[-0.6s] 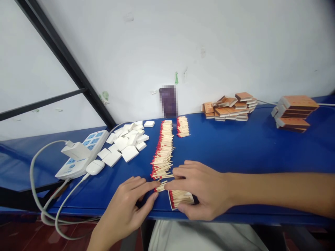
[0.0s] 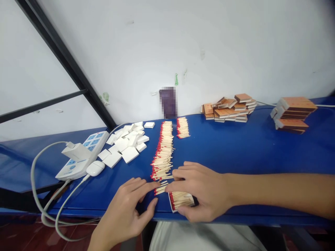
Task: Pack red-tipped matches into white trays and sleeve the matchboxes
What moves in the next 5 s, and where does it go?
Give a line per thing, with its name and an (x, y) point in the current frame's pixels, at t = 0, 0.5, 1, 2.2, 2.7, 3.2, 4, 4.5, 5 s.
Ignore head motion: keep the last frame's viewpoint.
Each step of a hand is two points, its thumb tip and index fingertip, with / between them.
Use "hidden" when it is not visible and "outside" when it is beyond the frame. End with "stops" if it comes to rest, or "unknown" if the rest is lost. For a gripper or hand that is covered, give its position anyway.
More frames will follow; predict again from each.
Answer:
right hand: (180, 212)/(169, 196) (180, 211)/(167, 191) (179, 212)/(166, 189) (179, 206)/(170, 188) (179, 205)/(171, 190) (177, 203)/(167, 185) (177, 199)/(168, 186) (176, 202)/(166, 186) (187, 209)/(171, 190)

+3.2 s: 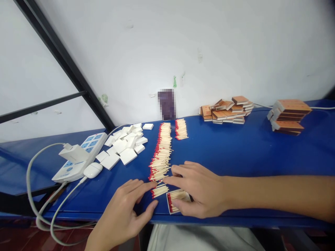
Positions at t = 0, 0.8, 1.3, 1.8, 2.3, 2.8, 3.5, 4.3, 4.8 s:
white tray with matches: (178, 201) (178, 202) (178, 202) (178, 203) (178, 204) (188, 194) (183, 185) stops
left hand: (155, 201)/(158, 187) (153, 200)/(159, 189) (154, 198)/(158, 183) (154, 200)/(158, 186) (154, 199)/(158, 188) (154, 199)/(157, 186) (156, 200)/(159, 185) (155, 199)/(158, 186) (153, 198)/(145, 205)
right hand: (175, 205)/(164, 187) (174, 201)/(165, 188) (173, 205)/(164, 188) (184, 211)/(169, 192) (183, 210)/(183, 199) (186, 200)/(189, 188) (183, 192)/(181, 180) (183, 201)/(170, 186) (183, 198)/(171, 184)

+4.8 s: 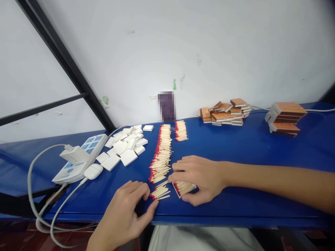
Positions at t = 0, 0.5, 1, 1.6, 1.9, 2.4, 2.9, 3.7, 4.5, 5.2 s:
white tray with matches: (184, 187) (183, 187) (183, 187) (184, 187) (183, 187) hidden hidden hidden (184, 185) (181, 181)
small bunch of red-tipped matches: (161, 192) (161, 191) (161, 192) (161, 192) (161, 191) (161, 193) (161, 193) (161, 194) (164, 193) (176, 200)
left hand: (153, 199)/(146, 206) (155, 200)/(151, 199) (155, 200)/(156, 186) (155, 200)/(157, 189) (155, 199)/(157, 187) (154, 200)/(156, 191) (154, 200)/(157, 192) (157, 200)/(161, 194) (158, 197)/(162, 192) (170, 204)/(176, 200)
right hand: (183, 199)/(171, 184) (183, 198)/(170, 184) (183, 198)/(170, 184) (183, 198)/(172, 180) (184, 190)/(176, 181) (170, 202)/(168, 190) (167, 200)/(172, 190) (168, 194)/(177, 197) (193, 185)/(190, 184) (189, 189)/(182, 179)

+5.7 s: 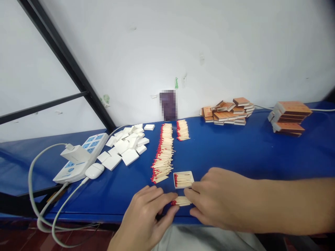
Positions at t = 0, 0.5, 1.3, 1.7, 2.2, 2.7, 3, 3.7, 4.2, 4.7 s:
small bunch of red-tipped matches: (181, 202) (180, 202) (178, 202) (179, 202) (178, 203) (178, 201) (178, 202) (185, 181) (185, 184) (186, 184)
left hand: (175, 205)/(181, 199) (175, 204)/(180, 202) (174, 204)/(181, 204) (174, 205)/(180, 204) (176, 205)/(179, 204) (171, 201)/(177, 204) (170, 201)/(176, 206) (180, 181)/(181, 187) (183, 194)/(181, 197) (182, 194)/(180, 200)
right hand: (194, 210)/(199, 204) (198, 205)/(199, 212) (193, 207)/(190, 207) (195, 207)/(194, 210) (192, 206)/(192, 206) (192, 205)/(192, 208) (192, 206)/(190, 208) (202, 188)/(197, 185) (197, 187)/(208, 194) (196, 187)/(198, 186)

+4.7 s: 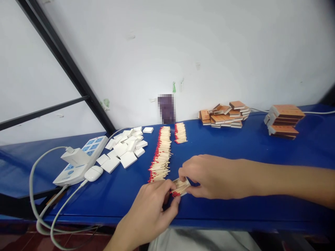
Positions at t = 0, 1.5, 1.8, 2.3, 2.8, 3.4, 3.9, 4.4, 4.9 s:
white tray with matches: (181, 188) (184, 192) (184, 192) (184, 191) (174, 191) (172, 193) stops
left hand: (177, 196)/(175, 202) (174, 199)/(178, 202) (175, 201)/(178, 202) (175, 201)/(178, 203) (149, 188)/(146, 200) (155, 189)/(152, 199) (155, 189)/(152, 198) (155, 189)/(152, 197) (154, 188)/(154, 188)
right hand: (189, 190)/(192, 188) (189, 186)/(190, 193) (191, 191)/(191, 197) (190, 198)/(189, 197) (177, 199)/(173, 193) (174, 203)/(170, 194) (174, 199)/(168, 197) stops

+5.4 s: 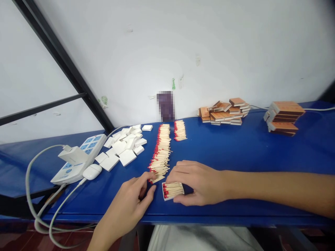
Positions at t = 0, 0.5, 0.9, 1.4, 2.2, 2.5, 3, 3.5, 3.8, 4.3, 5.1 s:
white tray with matches: (173, 190) (179, 182) (181, 182) (181, 183) (181, 186) stops
right hand: (175, 201)/(169, 188) (180, 190)/(167, 181) (182, 191)/(165, 178) (180, 193)/(169, 182) (179, 197)/(165, 182) (178, 197)/(164, 182) (179, 197)/(168, 184) (179, 197)/(167, 184) stops

